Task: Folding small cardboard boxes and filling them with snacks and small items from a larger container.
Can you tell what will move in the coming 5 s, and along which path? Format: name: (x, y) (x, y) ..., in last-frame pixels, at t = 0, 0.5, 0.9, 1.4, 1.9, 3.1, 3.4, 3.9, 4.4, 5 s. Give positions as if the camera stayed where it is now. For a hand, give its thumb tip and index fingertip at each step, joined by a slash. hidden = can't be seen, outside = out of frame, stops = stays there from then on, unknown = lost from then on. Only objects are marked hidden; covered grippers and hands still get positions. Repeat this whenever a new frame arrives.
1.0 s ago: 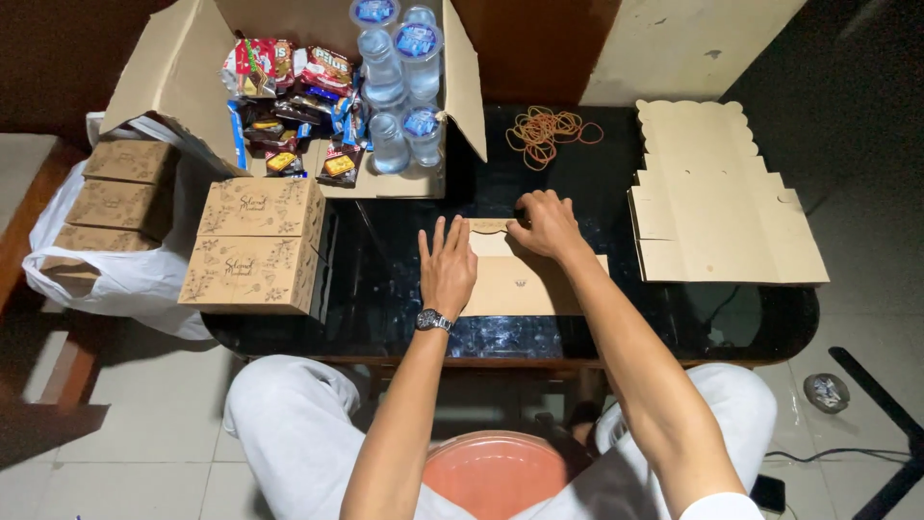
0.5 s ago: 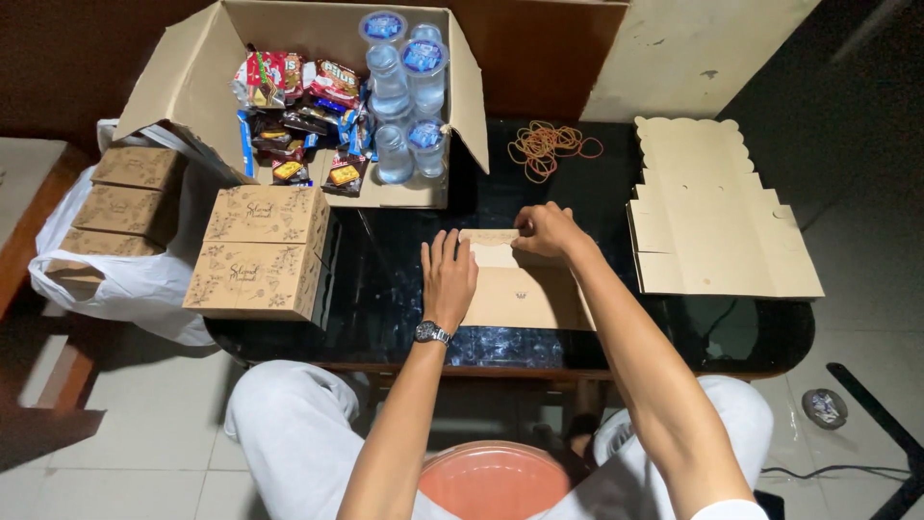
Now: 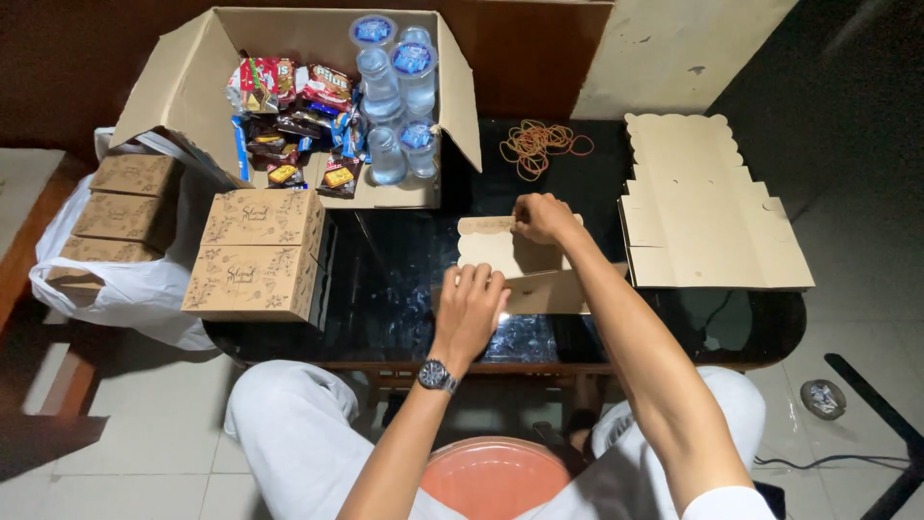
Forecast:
flat brown cardboard box blank: (531, 270) (522, 295) (528, 316) (528, 318) (530, 314) (533, 313) (527, 312) (529, 312) (523, 312) (522, 303)
left hand: (509, 292)/(496, 286) (530, 369)/(519, 337) (530, 367)/(521, 334) (530, 368)/(520, 339) (512, 296)/(508, 271) (523, 289)/(509, 263) (586, 290)/(571, 265) (507, 291)/(493, 262) (495, 294)/(473, 261) (519, 334)/(513, 318)
right hand: (515, 226)/(514, 219) (527, 225)/(515, 218) (534, 296)/(520, 280) (527, 328)/(514, 310) (525, 321)/(515, 308) (554, 290)/(573, 260) (561, 302)/(568, 263) (553, 293)/(571, 260) (535, 314)/(557, 268) (533, 272)/(514, 258)

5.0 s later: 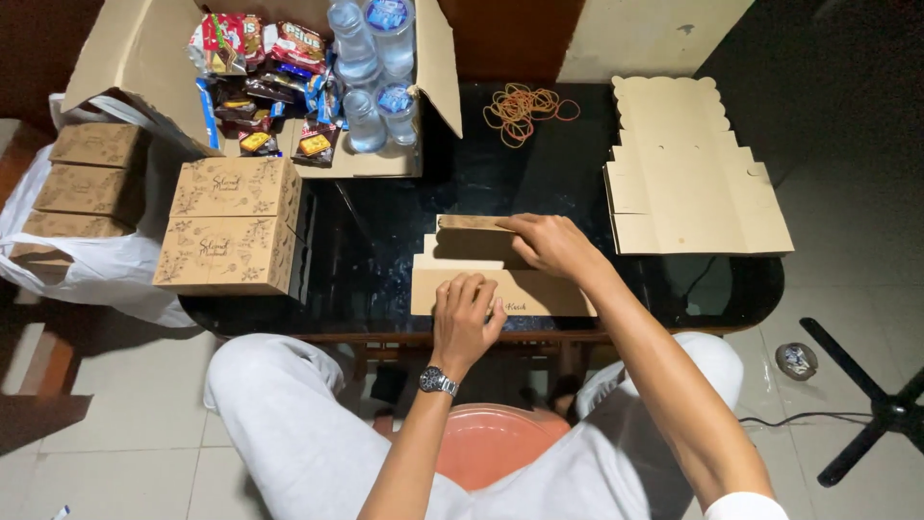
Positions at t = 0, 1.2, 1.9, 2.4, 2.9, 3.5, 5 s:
left hand: (501, 301)/(495, 285) (514, 332)/(507, 307) (507, 317)/(505, 325) (506, 245)/(494, 215) (501, 250)/(491, 214) (506, 245)/(485, 212) (435, 245)/(427, 219)
right hand: (515, 239)/(496, 225) (522, 277)/(502, 251) (505, 313)/(498, 282) (504, 297)/(505, 274) (473, 238)/(485, 211) (530, 236)/(549, 211) (548, 254)/(567, 222)

